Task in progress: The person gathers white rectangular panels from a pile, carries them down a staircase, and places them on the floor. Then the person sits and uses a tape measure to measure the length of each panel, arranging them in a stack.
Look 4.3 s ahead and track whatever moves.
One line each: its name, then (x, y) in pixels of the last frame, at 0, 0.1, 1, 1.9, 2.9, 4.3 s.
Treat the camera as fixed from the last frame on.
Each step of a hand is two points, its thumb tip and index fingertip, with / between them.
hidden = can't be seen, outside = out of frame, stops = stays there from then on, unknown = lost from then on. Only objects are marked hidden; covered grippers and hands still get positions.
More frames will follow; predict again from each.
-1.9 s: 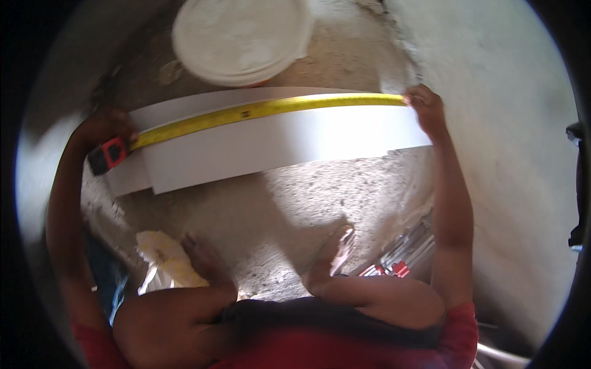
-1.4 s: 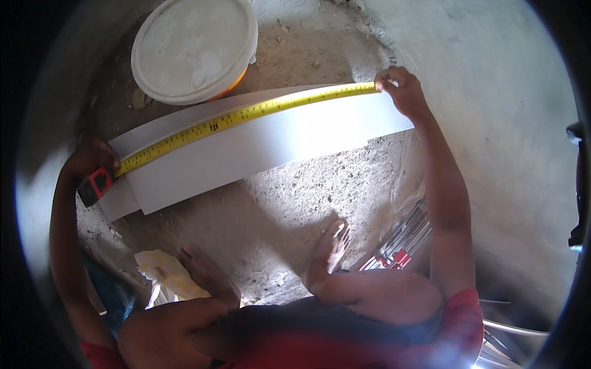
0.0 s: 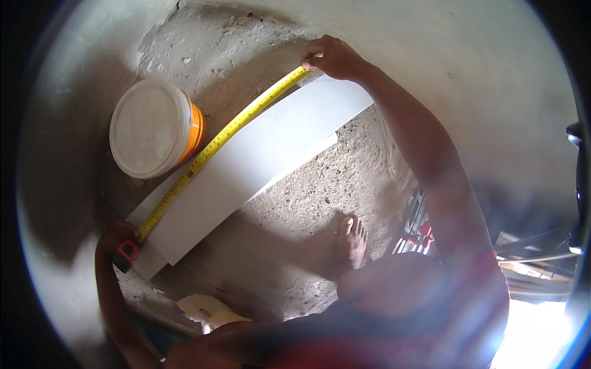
red and black tape measure: (127, 254) (127, 254) (183, 307) (158, 293) (165, 297) (152, 326)
long wide white panel: (246, 164) (246, 164) (246, 164) (257, 151) (254, 163) (180, 99)
left hand: (134, 234)/(134, 233) (133, 233)/(133, 233) (192, 296)/(197, 294) (147, 274)/(150, 269) (147, 278)/(148, 269) (146, 310)/(152, 307)
right hand: (305, 64)/(304, 63) (306, 65)/(307, 65) (361, 155)/(361, 156) (371, 70)/(364, 81) (427, 50)/(399, 55) outside/(317, 4)

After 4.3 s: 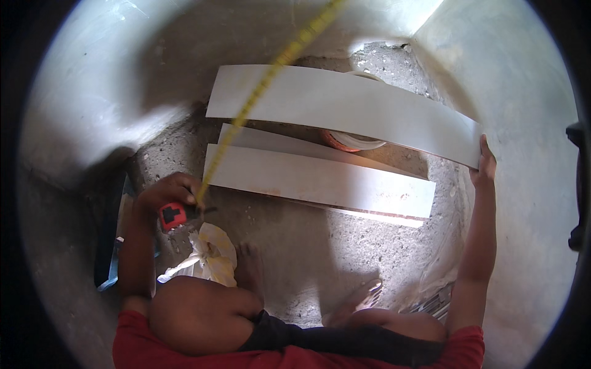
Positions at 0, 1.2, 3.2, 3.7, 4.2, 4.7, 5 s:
red and black tape measure: (175, 216) (192, 196) (182, 204) stops
long wide white panel: (356, 104) (349, 85) stops
left hand: (189, 201)/(195, 204) (206, 195)/(210, 193) (203, 205)/(204, 202) stops
right hand: (485, 135)/(474, 137) (403, 202)/(412, 194) (428, 205)/(429, 203) (416, 206)/(419, 206) stops

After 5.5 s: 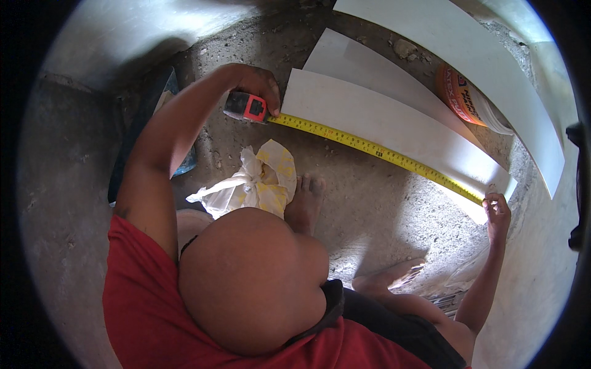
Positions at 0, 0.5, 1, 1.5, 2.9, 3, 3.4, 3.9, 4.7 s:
red and black tape measure: (247, 107) (247, 107) (246, 108) (245, 107) (255, 108) (257, 109) (255, 109) (254, 109) (235, 90)
left hand: (276, 116)/(272, 113) (275, 116)/(271, 113) (275, 115)/(271, 114) (275, 115)/(270, 113) (259, 110)/(260, 104) (260, 110)/(261, 105) (259, 111)/(261, 105) (258, 109)/(259, 104) (262, 97)/(261, 96)
right hand: (485, 202)/(487, 201) (485, 203)/(487, 201) (487, 203)/(488, 202) (487, 201)/(489, 202) (478, 200)/(480, 200) (480, 199)/(481, 199) (484, 194)/(484, 194) (482, 195)/(482, 196) (502, 185)/(503, 190)

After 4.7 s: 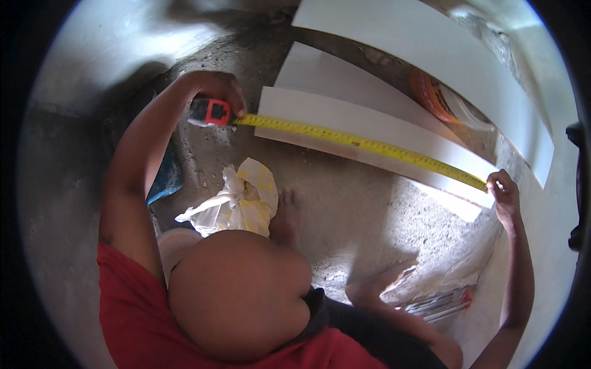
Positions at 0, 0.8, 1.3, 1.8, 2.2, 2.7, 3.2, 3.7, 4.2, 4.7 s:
red and black tape measure: (211, 112) (230, 85) (230, 85) (230, 86) (230, 86) (230, 85) (243, 80) (245, 80) (245, 80) (242, 86)
left hand: (238, 116)/(239, 114) (259, 93)/(258, 91) (261, 94)/(259, 91) (261, 92)/(259, 89) (260, 92)/(258, 90) (261, 91)/(259, 89) (243, 88)/(245, 86) (244, 88)/(245, 85) (243, 88)/(244, 85) (231, 95)/(238, 95)
right hand: (489, 181)/(491, 185) (491, 160)/(493, 165) (490, 160)/(492, 166) (490, 160)/(492, 165) (490, 161)/(491, 165) (490, 160)/(491, 165) (482, 160)/(482, 164) (483, 159)/(483, 163) (484, 157)/(484, 160) (493, 162)/(492, 162)

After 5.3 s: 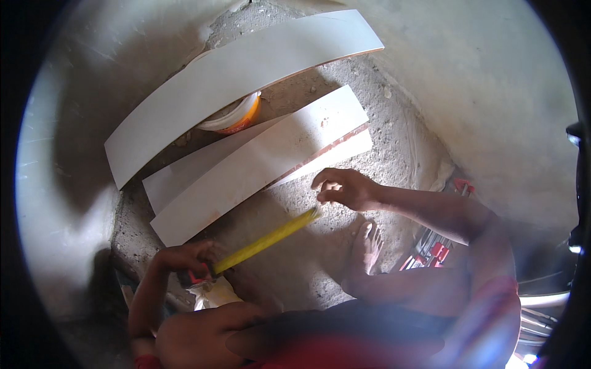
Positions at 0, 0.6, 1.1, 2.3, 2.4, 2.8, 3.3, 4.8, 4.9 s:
red and black tape measure: (197, 275) (213, 280) (196, 276) stops
white panel with brown stains: (259, 162) (256, 165) (256, 163) (230, 65) (227, 65) (226, 74) (227, 75) (225, 70) (225, 70)
narrow white panel with brown back: (323, 151) (323, 151) (323, 151) (323, 151) (323, 151) (323, 151) (323, 151) (323, 151) (252, 178)
left hand: (210, 279)/(226, 252) (232, 254)/(226, 236) (176, 238)/(170, 236) (104, 170)/(106, 161) (100, 164)/(105, 154) (106, 164)/(111, 156) (106, 172)/(110, 164) (132, 229)/(132, 224) (158, 231)/(157, 227)
right hand: (319, 199)/(316, 189) (347, 97)/(356, 95) (353, 111)/(361, 105) (395, 22)/(391, 28) (387, 18)/(385, 24) (373, 20)/(373, 27) (369, 25)/(370, 37) (359, 76)/(363, 84) (357, 106)/(357, 101)

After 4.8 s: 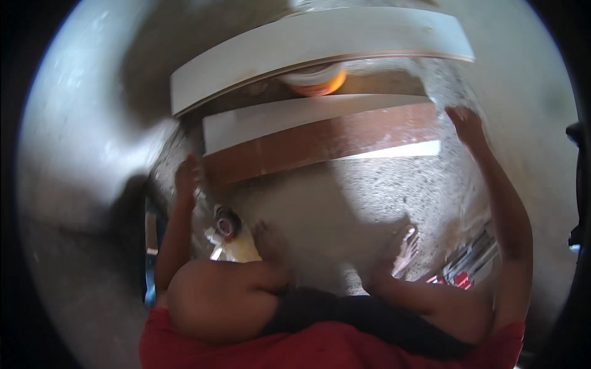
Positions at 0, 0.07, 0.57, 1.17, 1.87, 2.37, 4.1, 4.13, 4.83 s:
narrow white panel with brown back: (319, 141) (318, 141) (317, 140) (304, 135) (313, 133) (305, 143) (315, 207) (314, 208) (322, 199)
left hand: (178, 159)/(179, 155) (204, 168)/(204, 165) (212, 163)/(212, 164) (166, 156)/(179, 159) (196, 166)/(198, 158) (185, 151)/(195, 151) (223, 189)/(217, 198) (225, 189)/(218, 197) (226, 188)/(217, 190)
right hand: (443, 78)/(444, 86) (435, 105)/(435, 101) (436, 118)/(437, 128) (470, 113)/(450, 119) (453, 110)/(444, 116) (439, 143)/(440, 150) (441, 205)/(445, 209) (439, 208)/(443, 212) (430, 198)/(436, 209)

